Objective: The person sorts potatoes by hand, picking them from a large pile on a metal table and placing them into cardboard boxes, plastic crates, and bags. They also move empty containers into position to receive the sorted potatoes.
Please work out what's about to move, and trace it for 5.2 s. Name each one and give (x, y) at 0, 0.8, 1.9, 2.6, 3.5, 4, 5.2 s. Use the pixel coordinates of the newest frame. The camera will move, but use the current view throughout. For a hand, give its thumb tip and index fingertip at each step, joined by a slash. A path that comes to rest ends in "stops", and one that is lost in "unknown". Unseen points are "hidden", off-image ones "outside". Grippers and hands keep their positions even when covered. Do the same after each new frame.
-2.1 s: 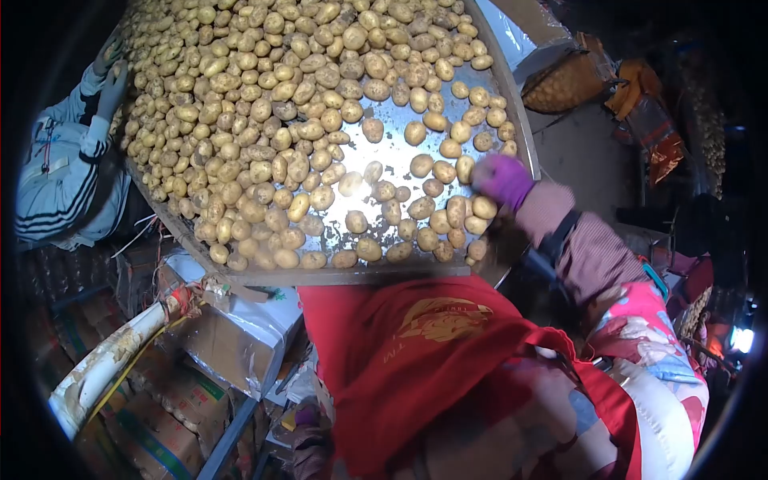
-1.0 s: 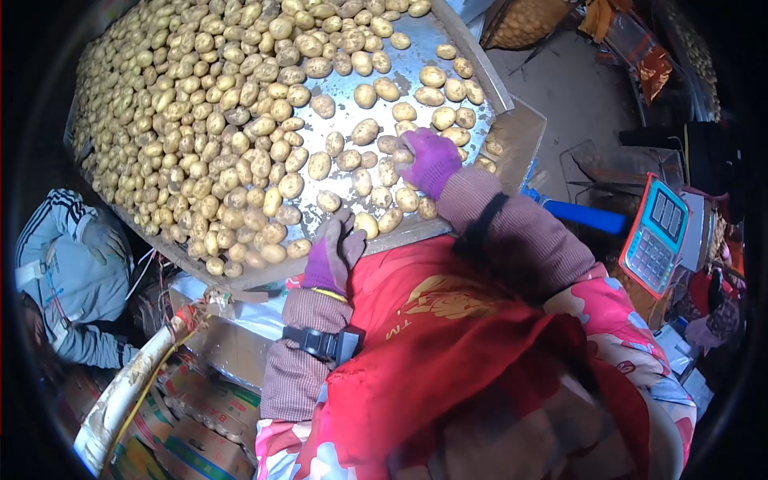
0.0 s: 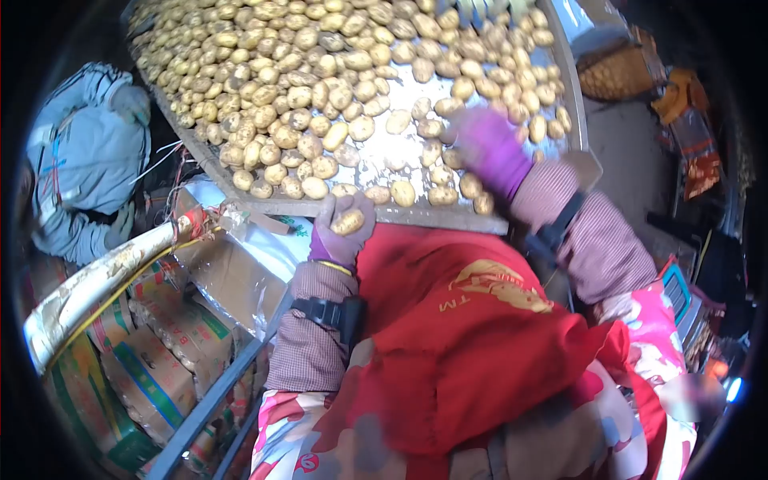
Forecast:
oblong yellow potato: (348, 222) (253, 289) hidden hidden hidden hidden hidden
oval tan potato: hidden hidden hidden hidden (450, 16) (362, 156) hidden
left hand: (332, 198)/(346, 199) (218, 268)/(225, 257) (344, 162)/(362, 167) (348, 169)/(362, 164) (393, 153)/(389, 148) (353, 148)/(373, 149) (192, 284)/(197, 274)
right hand: (458, 151)/(448, 132) (445, 101)/(436, 81) (506, 110)/(507, 82) (464, 92)/(447, 61) (444, 17)/(436, 5) (469, 83)/(460, 60) (382, 203)/(358, 174)

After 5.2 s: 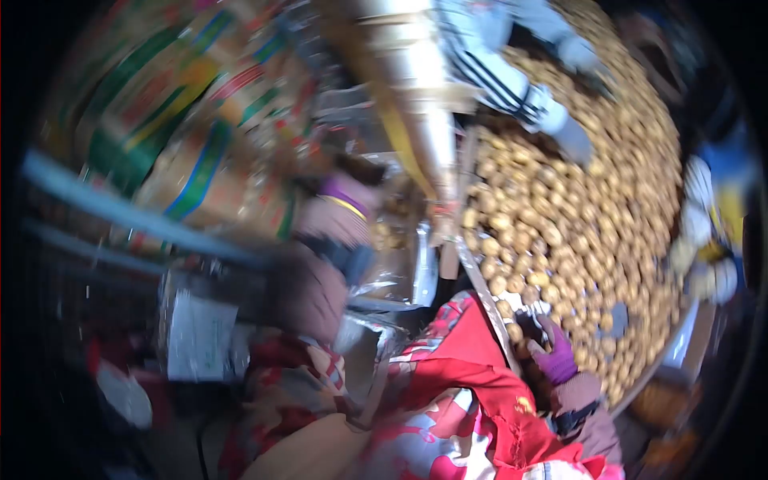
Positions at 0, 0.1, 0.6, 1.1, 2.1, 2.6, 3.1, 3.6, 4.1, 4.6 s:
left hand: (369, 211)/(383, 214) (351, 190)/(365, 194) (500, 305)/(504, 319) (524, 302)/(521, 314) stops
right hand: (531, 346)/(540, 319) (532, 354)/(539, 333) (565, 387)/(572, 377) (620, 349)/(630, 348) (528, 368)/(543, 355) (530, 369)/(543, 359) (554, 416)/(565, 412) (574, 334)/(589, 326) (639, 356)/(647, 349) (624, 333)/(632, 330)

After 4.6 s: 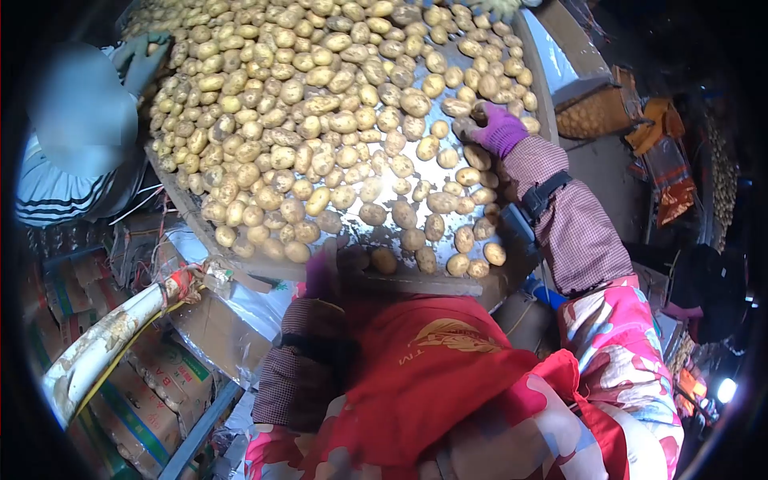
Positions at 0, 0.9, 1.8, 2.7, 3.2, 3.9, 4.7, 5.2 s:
yellow potato with dark spots: (464, 127) hidden hidden (393, 243) (359, 225) (423, 174) hidden hidden
left hand: (327, 237)/(347, 239) (383, 210)/(410, 221) (370, 221)/(398, 232) (375, 217)/(393, 217) (340, 204)/(360, 201) (382, 198)/(406, 195) (249, 292)/(262, 304) (279, 303)/(300, 290)
right hand: (468, 128)/(477, 113) (403, 265)/(415, 244) (393, 272)/(401, 252) (396, 262)/(405, 228) (407, 262)/(392, 235) (421, 175)/(415, 160) (521, 195)/(521, 167) (476, 188)/(455, 149)

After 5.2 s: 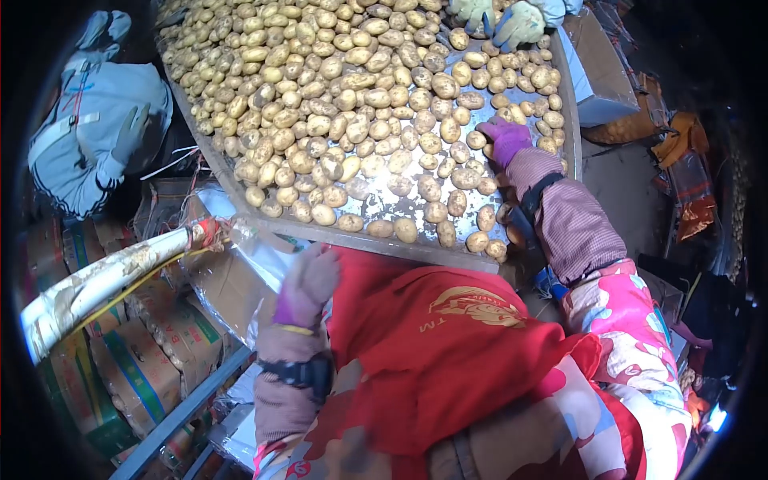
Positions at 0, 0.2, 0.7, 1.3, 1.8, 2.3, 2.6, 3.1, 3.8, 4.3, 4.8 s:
oval tan potato: (492, 150) (470, 171) (245, 302) hidden hidden hidden hidden hidden hidden hidden hidden
oval yellow potato: hidden hidden hidden (314, 149) (298, 251) hidden hidden hidden hidden hidden hidden
round tan potato: hidden hidden hidden (484, 152) (302, 227) hidden hidden hidden hidden hidden hidden
oval yellow potato: hidden hidden hidden hidden (332, 134) (338, 187) hidden hidden hidden hidden hidden
oblong speckled potato: hidden hidden hidden hidden hidden hidden hidden (342, 242) (212, 327) hidden hidden
left hand: (300, 256)/(323, 247) (406, 236)/(414, 227) (230, 292)/(241, 286) (350, 168)/(324, 144) (296, 235)/(310, 224) (335, 259)/(325, 241) (237, 277)/(244, 265) (315, 222)/(335, 213) (207, 314)/(211, 315) (228, 277)/(241, 267) (349, 205)/(365, 211)
right hand: (499, 169)/(481, 131) (460, 173)/(454, 155) (496, 111)/(493, 98) (473, 157)/(473, 137) (336, 151)/(332, 136) (331, 201)/(324, 179) (370, 109)/(346, 89) (328, 207)/(319, 191) (415, 211)/(393, 189) (424, 212)/(411, 191) (548, 154)/(552, 140)

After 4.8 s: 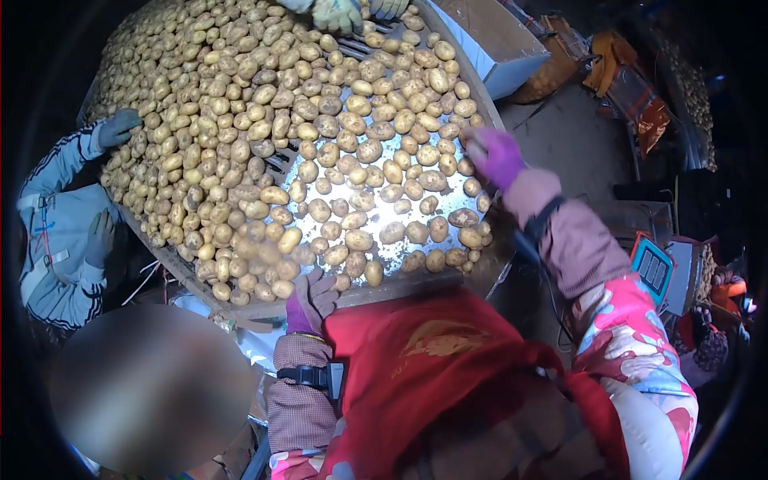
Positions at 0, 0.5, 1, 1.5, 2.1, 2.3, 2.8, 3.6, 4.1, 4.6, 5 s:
oval yellow potato: hidden (424, 148) (254, 369) hidden hidden hidden hidden hidden hidden hidden hidden
oval tan potato: hidden hidden hidden (376, 170) (298, 312) (253, 340) hidden hidden hidden hidden hidden
small tan potato: hidden hidden hidden hidden (299, 333) (252, 388) hidden hidden hidden hidden hidden
left hand: (299, 274)/(318, 272) (305, 269)/(330, 266) (235, 359)/(248, 350) (274, 332)/(288, 318) (291, 302)/(300, 292) (229, 375)/(232, 360) (253, 351)/(269, 340) (314, 233)/(311, 218) (312, 201)/(312, 206) (305, 362)/(310, 351) (334, 427)/(329, 422)
right hand: (466, 148)/(465, 132) (413, 159)/(408, 140) (452, 224)/(450, 210) (383, 183)/(375, 156) (410, 168)/(407, 146) (445, 135)/(449, 112) (445, 235)/(438, 217) (386, 224)/(364, 207) (423, 247)/(408, 227) (467, 119)/(467, 103) (477, 195)/(469, 177)

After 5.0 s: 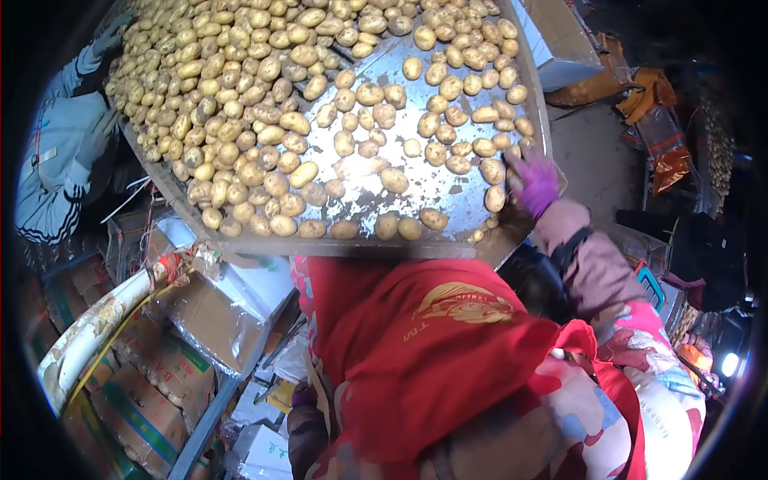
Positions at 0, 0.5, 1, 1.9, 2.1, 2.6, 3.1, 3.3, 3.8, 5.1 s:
smooth oval potato: hidden hidden hidden (371, 179) (365, 187) (371, 168) (350, 187) (346, 179) (341, 183) (294, 246)
oval golden potato: hidden hidden hidden hidden hidden (386, 108) (352, 155) (346, 151) (342, 154) (277, 227)
oval speckled potato: hidden hidden hidden hidden hidden hidden (449, 63) (373, 150) (366, 168) (308, 232)
left hand: (301, 383)/(297, 377) (302, 234)/(326, 233) (331, 213)/(347, 214) (391, 182)/(389, 162) (383, 187)/(376, 170) (394, 138)/(405, 133) (348, 148)/(375, 143) (347, 144)/(373, 140) (336, 146)/(363, 139) (257, 228)/(272, 207)
right hand: (509, 175)/(506, 155) (485, 140)/(480, 120) (444, 115)/(449, 87) (398, 123)/(390, 107) (423, 27)/(425, 11) (399, 107)/(393, 95) (445, 67)/(447, 49) (411, 103)/(396, 79) (483, 68)/(485, 50) (332, 138)/(324, 152)

